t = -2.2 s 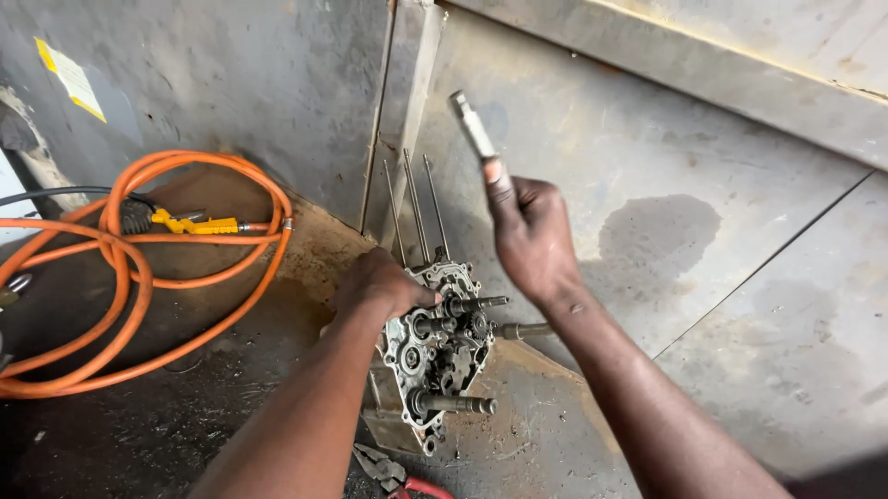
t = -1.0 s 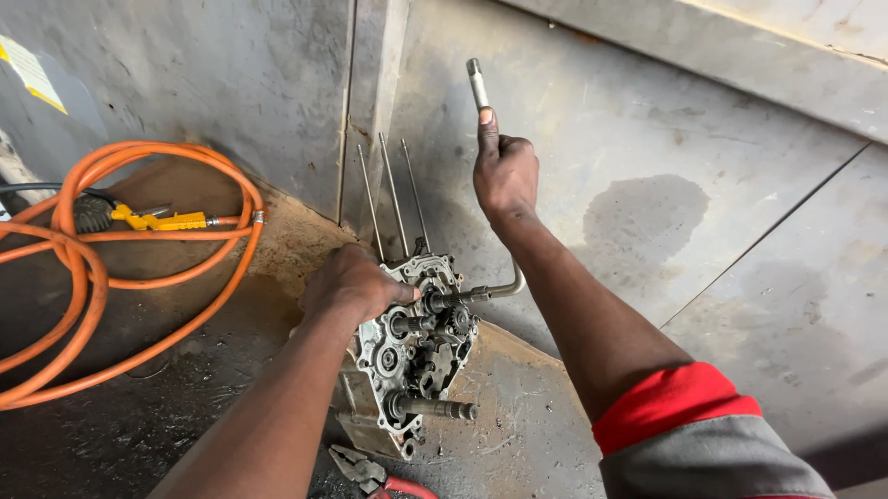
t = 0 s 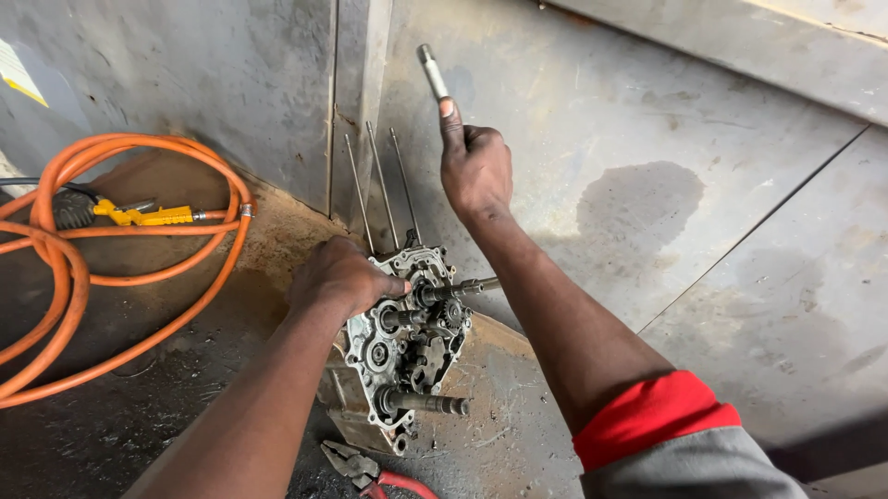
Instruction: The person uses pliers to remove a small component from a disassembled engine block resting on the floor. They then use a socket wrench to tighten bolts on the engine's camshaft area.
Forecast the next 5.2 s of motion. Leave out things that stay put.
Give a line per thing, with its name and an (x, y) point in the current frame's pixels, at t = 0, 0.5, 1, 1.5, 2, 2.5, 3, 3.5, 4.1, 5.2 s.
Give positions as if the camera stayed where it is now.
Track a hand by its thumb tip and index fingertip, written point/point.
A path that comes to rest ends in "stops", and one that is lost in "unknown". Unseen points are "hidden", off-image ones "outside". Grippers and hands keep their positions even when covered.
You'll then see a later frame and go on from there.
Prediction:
L-shaped metal socket wrench: (475, 187) (468, 183) (468, 180) (407, 207) (378, 309) (518, 213) (514, 232) (516, 232) (472, 241) (443, 230)
right hand: (447, 100)/(447, 170) (443, 102)/(450, 174) (442, 110)/(460, 170) (357, 181)/(380, 230) (359, 326)/(386, 322) (502, 118)/(505, 188) (507, 140)/(501, 196) (510, 146)/(500, 203) (423, 170)/(445, 234) (386, 162)/(409, 213)

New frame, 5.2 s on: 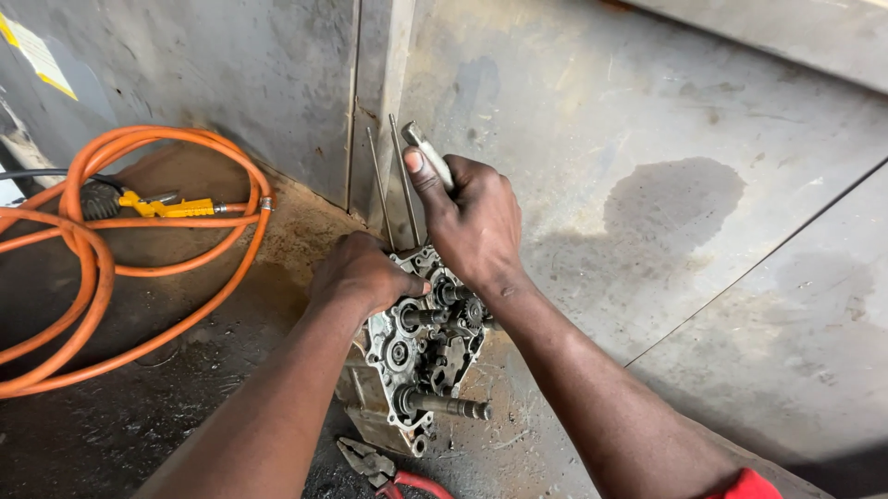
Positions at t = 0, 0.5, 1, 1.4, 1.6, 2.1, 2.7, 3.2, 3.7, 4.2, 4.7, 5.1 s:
L-shaped metal socket wrench: (469, 229) (479, 238) (479, 250) (479, 253) (478, 255) (445, 314) (480, 361) (550, 234) (531, 231) (529, 230) (524, 230) (485, 247)
left hand: (427, 296)/(391, 266) (424, 292)/(387, 265) (428, 301)/(392, 270) (425, 296)/(388, 269) (426, 296)/(386, 268) (413, 280)/(397, 265) (425, 290)/(374, 254) (424, 293)/(385, 265) (426, 289)/(385, 260) (429, 286)/(376, 256) (431, 286)/(383, 257) (433, 286)/(385, 256)
right hand: (412, 157)/(434, 210) (438, 164)/(449, 233) (435, 181)/(449, 245) (436, 187)/(447, 248) (437, 189)/(448, 251) (372, 317)/(407, 337) (435, 377)/(416, 366) (553, 106)/(539, 194) (500, 95)/(504, 178) (498, 89)/(519, 161) (490, 104)/(490, 182) (441, 180)/(462, 243)

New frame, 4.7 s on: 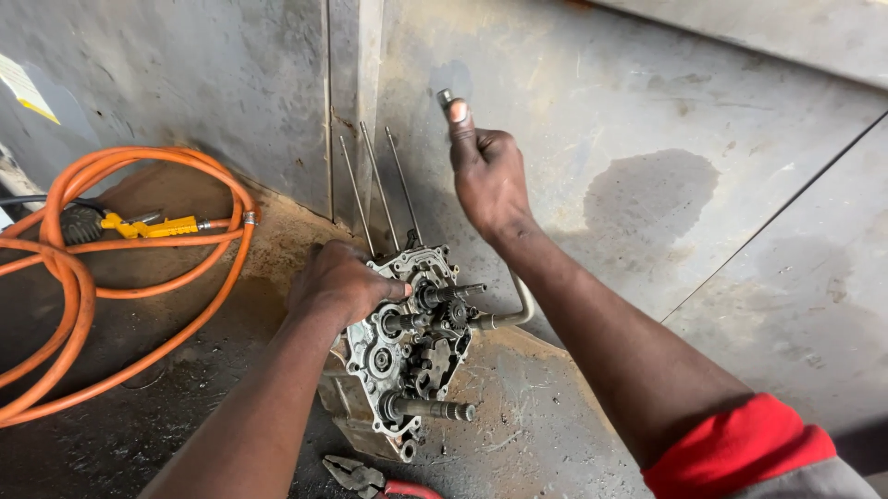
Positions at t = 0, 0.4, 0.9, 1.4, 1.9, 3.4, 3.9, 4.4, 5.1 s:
L-shaped metal socket wrench: (497, 229) (453, 247) (436, 239) (414, 221) (513, 215) (728, 74) (573, 220) (549, 250) (533, 247)
engine block with long studs: (391, 352) (396, 353) (394, 347) (384, 341) (400, 357) (418, 360) stops
left hand: (410, 289)/(363, 263) (412, 289)/(364, 262) (409, 278)/(367, 263) (412, 284)/(367, 261) (431, 300)/(376, 238) (389, 314)/(380, 274) (416, 246)/(416, 238) (443, 282)/(410, 244) (419, 278)/(411, 273)
right hand: (454, 106)/(460, 182) (404, 183)/(431, 245) (394, 181)/(418, 239) (367, 172)/(397, 226) (454, 82)/(477, 181) (691, 78)/(748, 158) (652, 249)/(640, 233) (636, 259)/(635, 270) (604, 259)/(603, 236)

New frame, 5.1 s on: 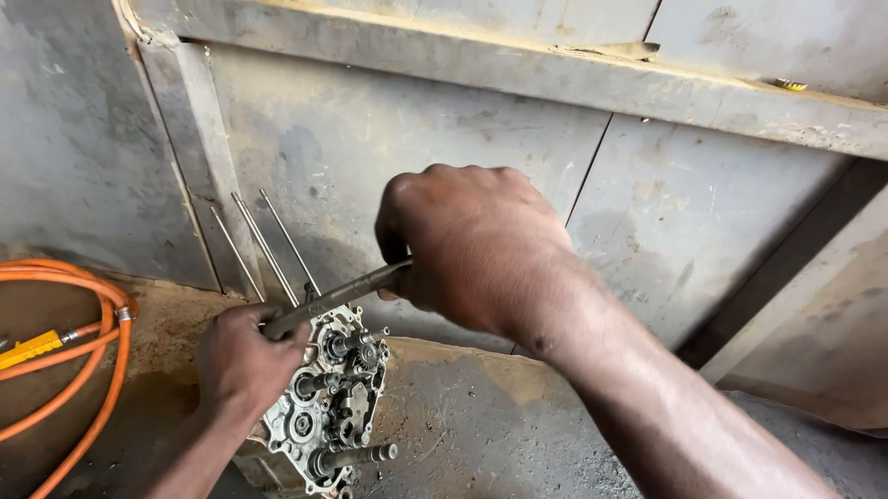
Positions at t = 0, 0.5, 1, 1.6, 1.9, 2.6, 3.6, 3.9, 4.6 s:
L-shaped metal socket wrench: (377, 280) (402, 267) (466, 277) (468, 308) (469, 307) (461, 307) (474, 313) (473, 331) (473, 321)
left hand: (300, 328)/(293, 325) (337, 312)/(334, 317) (368, 367)/(379, 336) (367, 385)/(376, 354) (368, 381)/(374, 350) (365, 385)/(368, 334) (379, 382)/(371, 325) (381, 382)/(376, 326) (378, 385)/(369, 327)
right hand: (394, 288)/(396, 269) (411, 275)/(418, 217) (505, 226)/(517, 243) (508, 263)/(519, 294) (520, 239)/(527, 285) (514, 214)/(499, 197) (514, 200)/(512, 223) (501, 200)/(499, 240) (508, 203)/(507, 231)

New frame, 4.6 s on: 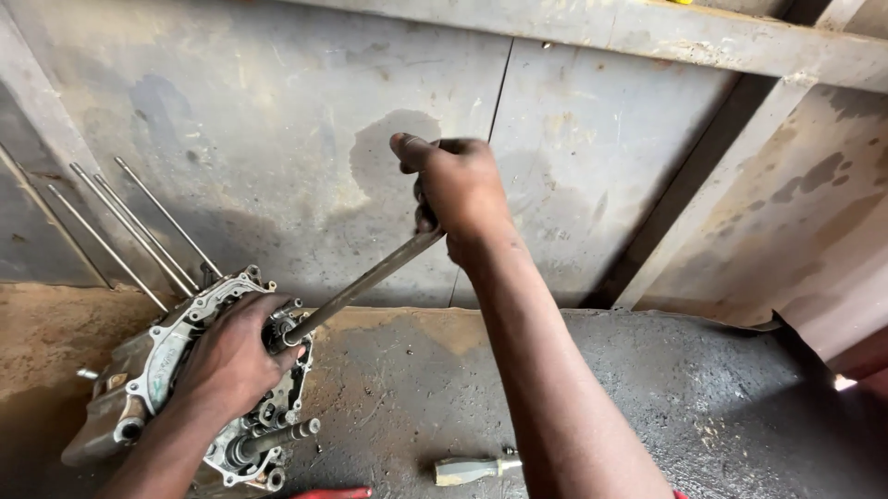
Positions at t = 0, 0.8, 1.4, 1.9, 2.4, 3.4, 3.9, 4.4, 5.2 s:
L-shaped metal socket wrench: (377, 273) (369, 265) (374, 254) (388, 276) (386, 263) (367, 256) (377, 253) (365, 236) (367, 225)
left hand: (298, 356)/(281, 297) (278, 372)/(308, 296) (273, 362)/(285, 331) (276, 374)/(274, 351) (276, 372)/(279, 345) (264, 378)/(261, 284) (275, 374)/(265, 287) (287, 365)/(267, 279) (278, 363)/(273, 298)
right hand: (397, 139)/(403, 171) (415, 152)/(406, 164) (445, 169)/(421, 148) (434, 149)/(426, 187) (498, 206)/(418, 211) (476, 176)/(441, 212) (482, 177)/(450, 198) (384, 151)/(437, 103) (427, 102)/(405, 127)

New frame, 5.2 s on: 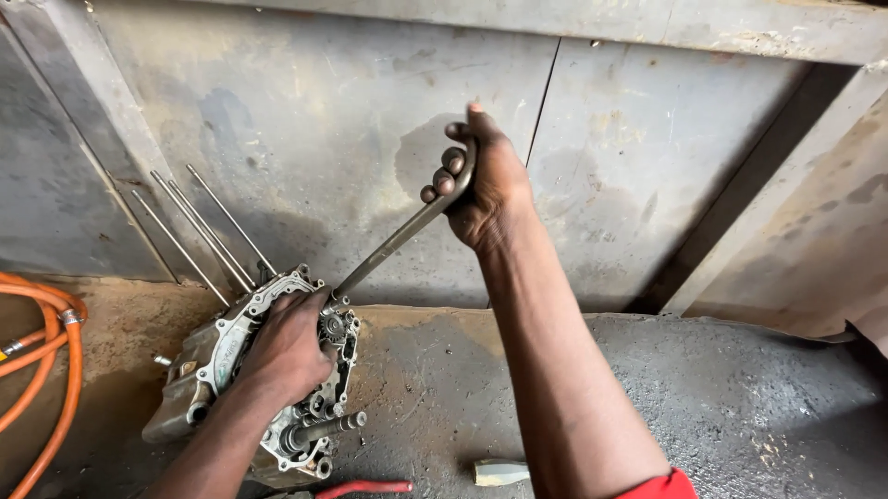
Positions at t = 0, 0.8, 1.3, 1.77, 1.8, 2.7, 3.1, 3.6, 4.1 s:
L-shaped metal socket wrench: (413, 225) (399, 217) (413, 246) (420, 218) (420, 221) (431, 232) (426, 245) (405, 241) (351, 215)
left hand: (327, 355)/(322, 293) (315, 349)/(320, 296) (319, 345)/(320, 294) (321, 347)/(319, 299) (321, 347)/(318, 299) (325, 354)/(319, 295) (329, 349)/(321, 299) (272, 337)/(211, 327) (227, 315)/(175, 350)
right hand: (474, 104)/(452, 129) (480, 138)/(458, 141) (440, 122)/(440, 151) (514, 152)/(487, 157) (513, 152)/(489, 157) (535, 193)/(487, 179) (444, 153)/(449, 178) (450, 120)/(468, 192) (365, 91)/(380, 160)

